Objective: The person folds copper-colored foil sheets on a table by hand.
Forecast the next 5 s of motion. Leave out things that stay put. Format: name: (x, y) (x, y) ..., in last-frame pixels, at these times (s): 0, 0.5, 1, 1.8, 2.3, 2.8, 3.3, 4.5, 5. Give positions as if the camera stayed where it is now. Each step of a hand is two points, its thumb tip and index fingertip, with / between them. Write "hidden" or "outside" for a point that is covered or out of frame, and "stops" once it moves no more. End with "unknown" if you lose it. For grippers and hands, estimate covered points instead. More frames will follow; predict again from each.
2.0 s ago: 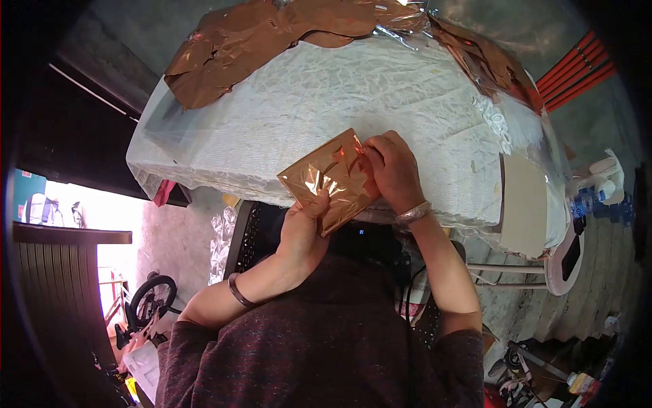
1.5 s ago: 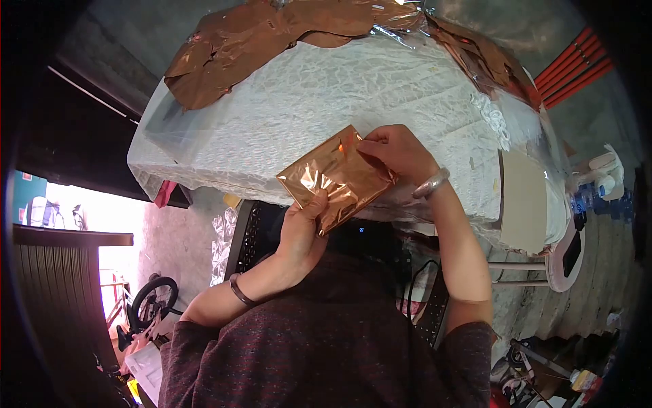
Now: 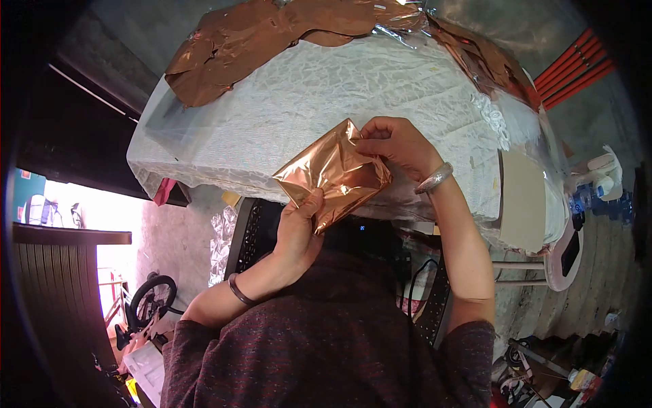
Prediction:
copper foil sheet: (333, 175) (334, 177) (330, 176) (326, 189) (329, 185) (321, 188) (327, 159) (344, 113) (342, 108)
left hand: (319, 189)/(328, 180) (317, 191)/(326, 182) (315, 191)/(320, 183) (317, 194)/(323, 188) (315, 196)/(320, 193) (315, 196)/(319, 193) (307, 183)/(322, 174) (323, 130)/(335, 118) (326, 102)/(341, 104)
right hand: (357, 146)/(358, 142) (355, 140)/(358, 140) (347, 137)/(347, 139) (338, 148)/(329, 125) (345, 144)/(338, 119) (326, 175)/(321, 137) (384, 180)/(375, 174) (355, 126)/(351, 123) (357, 124)/(352, 125)

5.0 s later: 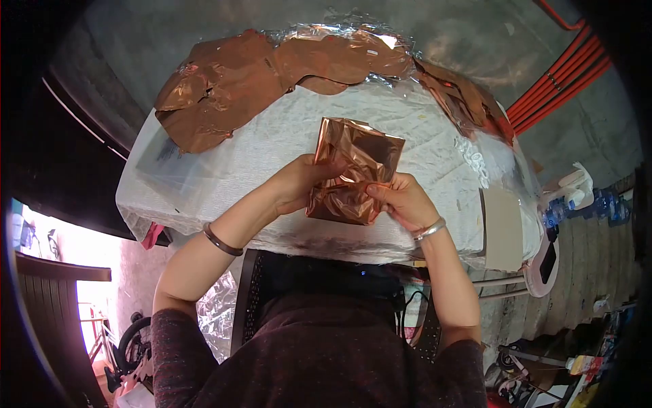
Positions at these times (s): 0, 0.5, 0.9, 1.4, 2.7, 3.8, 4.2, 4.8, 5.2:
copper foil sheet: (356, 170) (365, 168) (355, 191) (354, 197) (353, 200) (375, 156) (388, 145) (377, 215) (372, 207)
left hand: (343, 166)/(353, 166) (351, 162)/(360, 162) (327, 212)/(350, 195) (329, 231)/(347, 213) (328, 181)/(336, 155) (354, 172)/(342, 176) (362, 185)/(371, 176) (348, 193)/(357, 179) (348, 183)/(355, 171)
right hand: (370, 186)/(364, 187) (376, 183)/(370, 180) (379, 189)/(369, 175) (375, 187)/(368, 164) (385, 222)/(387, 171) (397, 186)/(410, 162) (438, 183)/(446, 168) (445, 227)/(442, 218) (427, 231)/(424, 228)

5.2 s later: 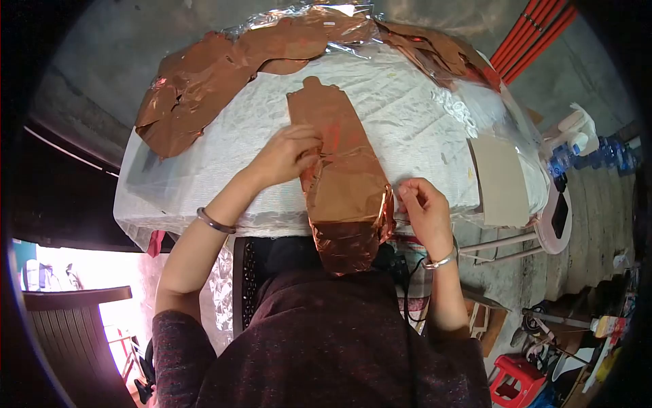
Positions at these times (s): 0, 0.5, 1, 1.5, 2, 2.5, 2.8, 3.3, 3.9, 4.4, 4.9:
copper foil sheet: (342, 173) (335, 174) (326, 187) (346, 168) (348, 168) (354, 163) (349, 159) (351, 158) (352, 159) (351, 158) (350, 152)
left hand: (312, 154)/(317, 140) (311, 131)/(317, 117) (311, 151)/(306, 143) (306, 164)/(307, 165) (307, 130)/(314, 114) (318, 136)/(317, 105) (313, 124)/(315, 97) (314, 129)/(318, 107) (321, 138)/(319, 108) stops
right hand: (405, 189)/(403, 188) (412, 214)/(408, 221) (405, 190)/(401, 187) (367, 70)/(363, 58) (392, 205)/(387, 217) (399, 184)/(402, 195) (363, 125)/(366, 103) (354, 118)/(357, 101) (371, 115)/(373, 97) (373, 138)/(376, 112) (380, 211)/(390, 164)

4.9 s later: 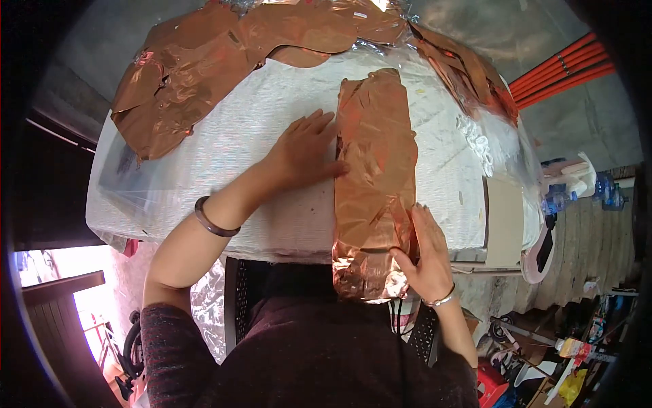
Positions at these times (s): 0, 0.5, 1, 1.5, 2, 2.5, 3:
left hand: (340, 166)/(338, 122) (339, 150)/(339, 112) (337, 144)/(337, 111) (337, 144)/(338, 111) (340, 142)/(339, 109) (346, 132)/(339, 103) (346, 130)/(339, 101)
right hand: (397, 254)/(418, 208) (409, 288)/(414, 277) (377, 276)/(381, 262) (368, 279)/(372, 258) (374, 268)/(374, 255) (373, 278)/(371, 270) (362, 291)/(360, 279)

